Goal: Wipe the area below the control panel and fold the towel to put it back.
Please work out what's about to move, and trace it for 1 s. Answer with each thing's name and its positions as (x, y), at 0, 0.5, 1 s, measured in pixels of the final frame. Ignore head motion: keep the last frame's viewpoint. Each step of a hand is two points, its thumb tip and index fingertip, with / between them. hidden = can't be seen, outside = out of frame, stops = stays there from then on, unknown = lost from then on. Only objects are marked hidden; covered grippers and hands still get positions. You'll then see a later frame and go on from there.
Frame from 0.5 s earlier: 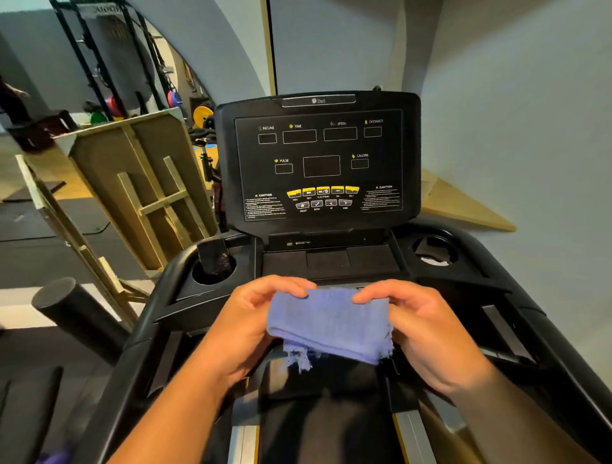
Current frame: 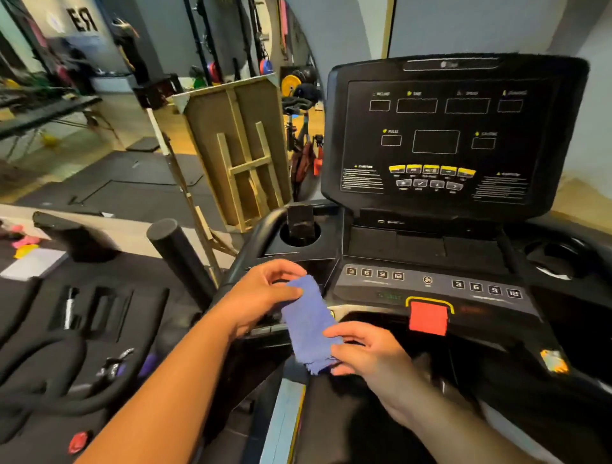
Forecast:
folded blue towel: (310, 323) (275, 331) (284, 337)
left hand: (301, 294)/(305, 276) (276, 305)/(286, 304) (287, 312)/(290, 320)
right hand: (337, 354)/(323, 338) (280, 359)/(279, 335) (300, 358)/(295, 336)

